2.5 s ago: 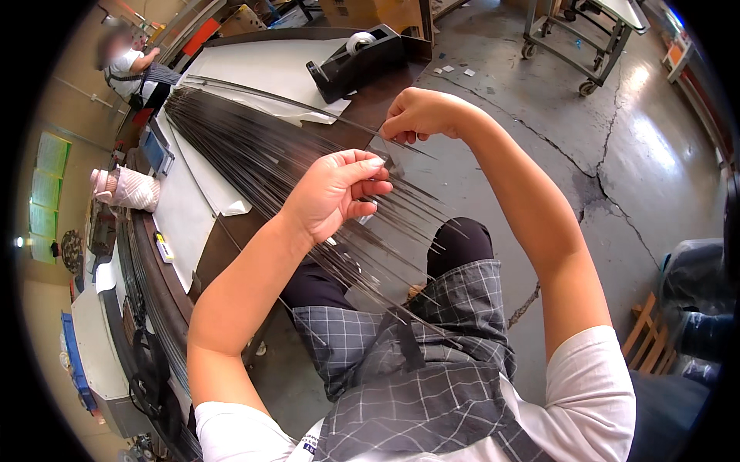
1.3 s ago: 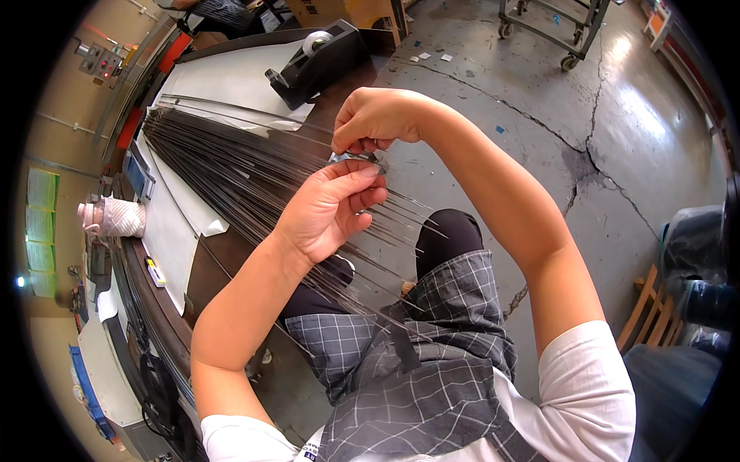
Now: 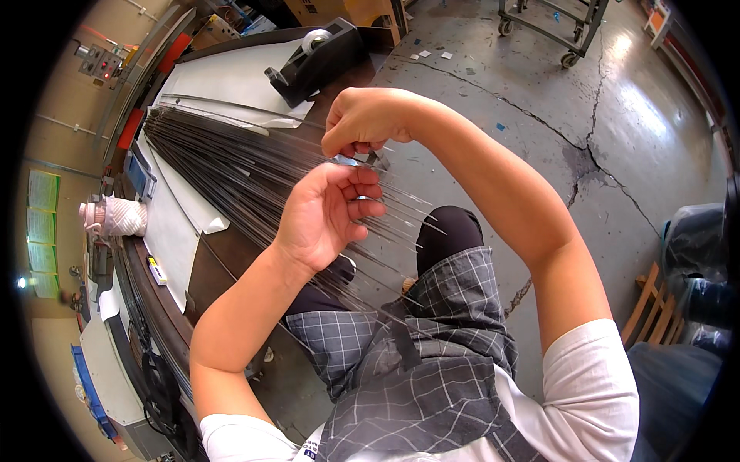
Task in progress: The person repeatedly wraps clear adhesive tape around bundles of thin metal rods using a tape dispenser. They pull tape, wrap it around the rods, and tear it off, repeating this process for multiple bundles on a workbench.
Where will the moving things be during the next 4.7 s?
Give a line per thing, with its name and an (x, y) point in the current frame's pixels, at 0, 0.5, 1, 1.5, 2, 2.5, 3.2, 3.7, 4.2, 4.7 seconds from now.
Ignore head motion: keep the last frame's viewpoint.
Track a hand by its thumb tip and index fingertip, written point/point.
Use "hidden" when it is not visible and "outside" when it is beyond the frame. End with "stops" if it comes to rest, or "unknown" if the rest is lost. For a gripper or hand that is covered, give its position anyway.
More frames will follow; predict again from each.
thin dark metal rod: (283, 132) (283, 133) (281, 134) (281, 135) (245, 127) (249, 120) (295, 118) stops
piece of clear tape: (353, 162) (356, 171) (354, 167) (359, 168) (363, 160) (366, 135) hidden hidden hidden hidden
piece of clear tape: hidden hidden hidden hidden hidden hidden (297, 61) (273, 74) (276, 77) (295, 111)
left hand: (346, 163)/(368, 176) (358, 174)/(366, 179) (357, 172)/(365, 177) (361, 172)/(372, 174) (366, 162)/(374, 164) (368, 140)/(378, 166) (285, 69)/(286, 69) (269, 74)/(266, 77) (268, 89)/(264, 91) (283, 109)/(292, 110)
right hand: (331, 153)/(344, 153) (332, 153)/(344, 152) (319, 147)/(334, 156) (329, 157)/(337, 164) (326, 150)/(330, 155) (332, 137)/(332, 140) (308, 32)/(315, 27) (307, 43)/(317, 39) (309, 45)/(319, 37) (342, 109)/(358, 105)

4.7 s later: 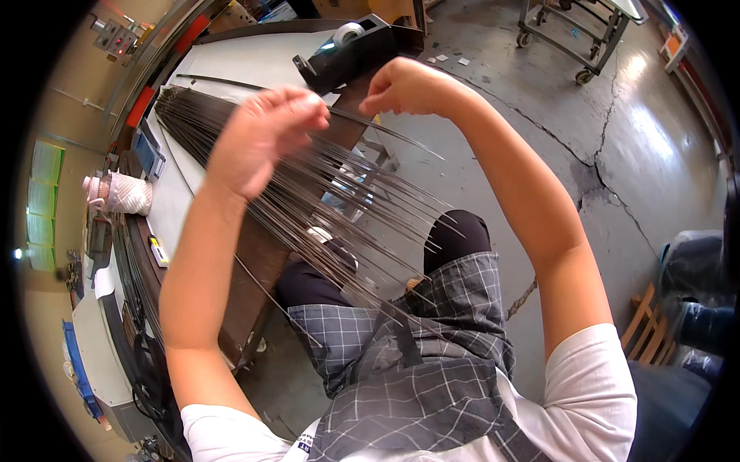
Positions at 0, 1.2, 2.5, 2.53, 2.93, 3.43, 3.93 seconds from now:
piece of clear tape: (320, 102) (385, 139) (378, 136) (379, 135) (375, 135) (380, 147) (381, 147)
left hand: (309, 99)/(317, 101) (385, 143)/(392, 143) (378, 134)/(394, 145) (374, 133)/(392, 146) (363, 131)/(387, 157) (384, 151)/(394, 158) (382, 150)/(395, 156)
right hand: (363, 105)/(379, 103) (356, 126)/(367, 129) (355, 129)/(366, 130) (355, 129)/(366, 130) (353, 130)/(367, 131) (355, 132)/(368, 133) (351, 135)/(363, 141)

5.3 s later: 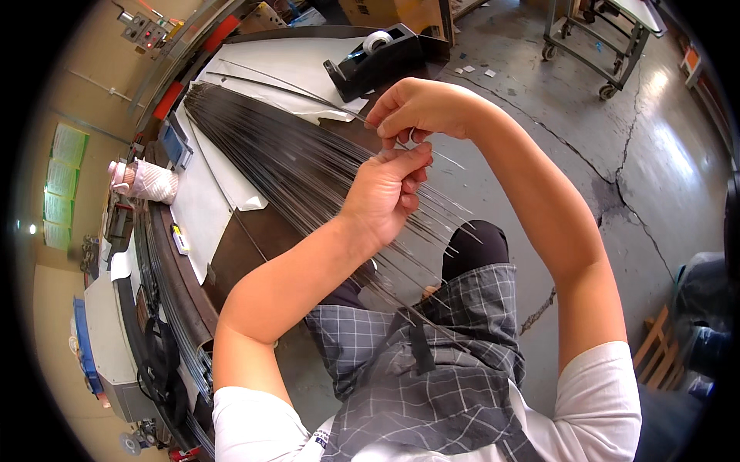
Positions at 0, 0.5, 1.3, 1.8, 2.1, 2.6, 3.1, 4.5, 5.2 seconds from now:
piece of clear tape: hidden hidden (330, 65) (320, 79) (313, 89) (356, 144) (358, 148) hidden (380, 163)
left hand: (422, 142)/(425, 153) (327, 60)/(331, 58) (327, 65)/(323, 67) (304, 87)/(297, 88) (308, 88)/(307, 92) (353, 145)/(354, 146) (356, 150)/(357, 152) unknown
right hand: (386, 133)/(376, 130) (392, 72)/(396, 70) (367, 39)/(376, 41) (367, 43)/(373, 31) (385, 103)/(396, 104) (399, 127)/(411, 133) (400, 129)/(411, 131) (405, 132)/(416, 124) (404, 135)/(412, 130)

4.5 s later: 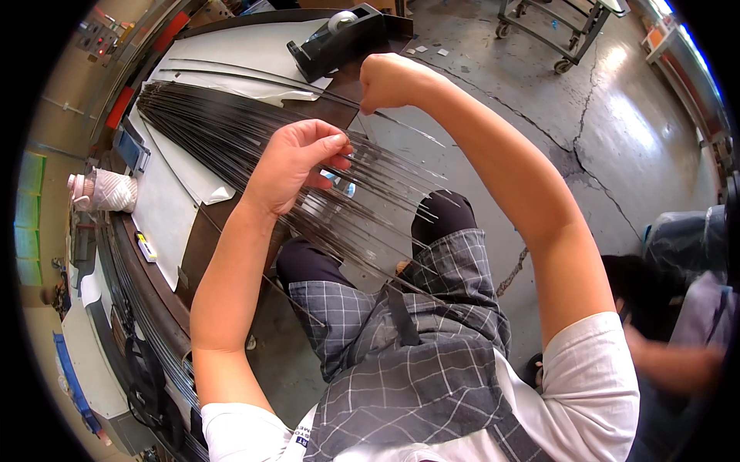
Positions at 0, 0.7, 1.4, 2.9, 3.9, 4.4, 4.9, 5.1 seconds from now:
piece of clear tape: hidden (348, 139) (360, 130) (356, 131) (353, 131) (345, 136) (355, 146) (357, 147)
right hand: (368, 109)/(378, 100) (368, 111)/(376, 107) (336, 111)/(347, 119) (333, 120)/(335, 120) (329, 122)/(333, 124) (330, 132)/(339, 131) (336, 136)/(345, 139) (337, 139)/(347, 142)

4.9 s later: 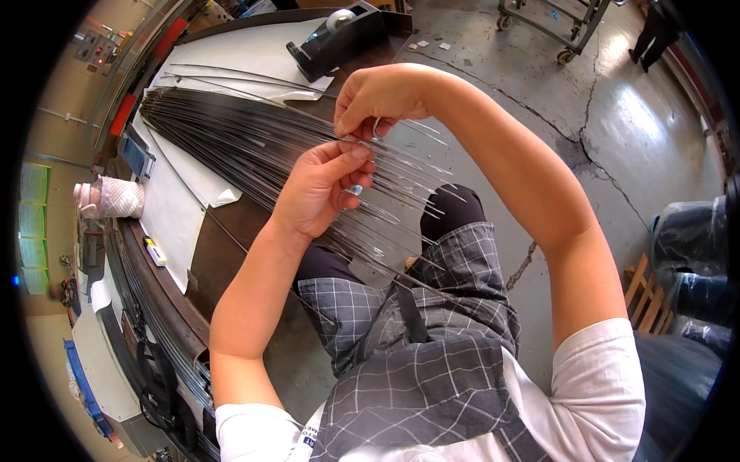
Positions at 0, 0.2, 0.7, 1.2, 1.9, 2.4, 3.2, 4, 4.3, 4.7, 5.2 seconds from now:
thin dark metal rod: (291, 111) (293, 111) (293, 112) (295, 109) (299, 90) (290, 85) stops
piece of clear tape: (358, 143) (361, 144) (363, 142) (369, 138) (377, 112) hidden hidden hidden hidden hidden hidden
piece of clear tape: hidden hidden hidden hidden hidden hidden (296, 49) (257, 60) (286, 110) (292, 133) (337, 153)
left hand: (360, 148)/(367, 151) (362, 147)/(369, 151) (364, 145)/(372, 148) (367, 140)/(374, 145) (377, 108)/(378, 117) (303, 73)/(310, 75) (292, 48)/(289, 49) (256, 61)/(256, 63) (276, 109)/(282, 110) (285, 131)/(290, 131) (328, 150)/(332, 150)
right hand: (339, 134)/(349, 137) (340, 137)/(351, 139) (343, 135)/(351, 140) (349, 133)/(360, 134) (347, 119)/(360, 117) (357, 60)/(370, 51) (326, 22)/(335, 14) (319, 43)/(323, 31) (341, 114)/(353, 116) (350, 124)/(352, 122) (364, 129)/(367, 129)

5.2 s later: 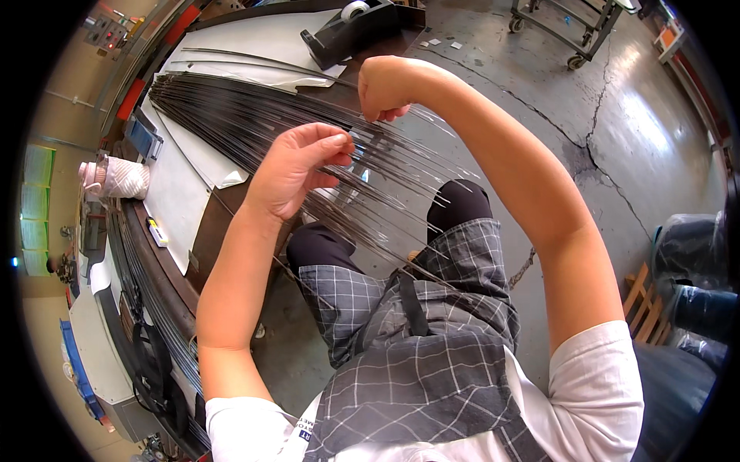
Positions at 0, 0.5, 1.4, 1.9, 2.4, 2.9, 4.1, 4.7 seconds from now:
thin dark metal rod: (301, 102) (300, 103) (302, 104) (302, 104) (301, 106) (299, 114) (301, 117) (287, 108)
piece of clear tape: (348, 139) (366, 132) (375, 132) (376, 132) (368, 131) (359, 138) (367, 144) (376, 129)
left hand: (339, 135)/(344, 135) (360, 132)/(366, 134) (373, 134)/(379, 135) (375, 133)/(381, 135) (378, 130)/(384, 130) (351, 137)/(374, 155) (368, 148)/(375, 151) (375, 135)/(385, 136)
right hand: (375, 118)/(378, 118) (342, 116)/(354, 119) (345, 119)/(355, 121) (345, 119)/(355, 121) (344, 124)/(354, 125) (339, 134)/(353, 130) (336, 133)/(346, 136) (347, 126)/(356, 128)

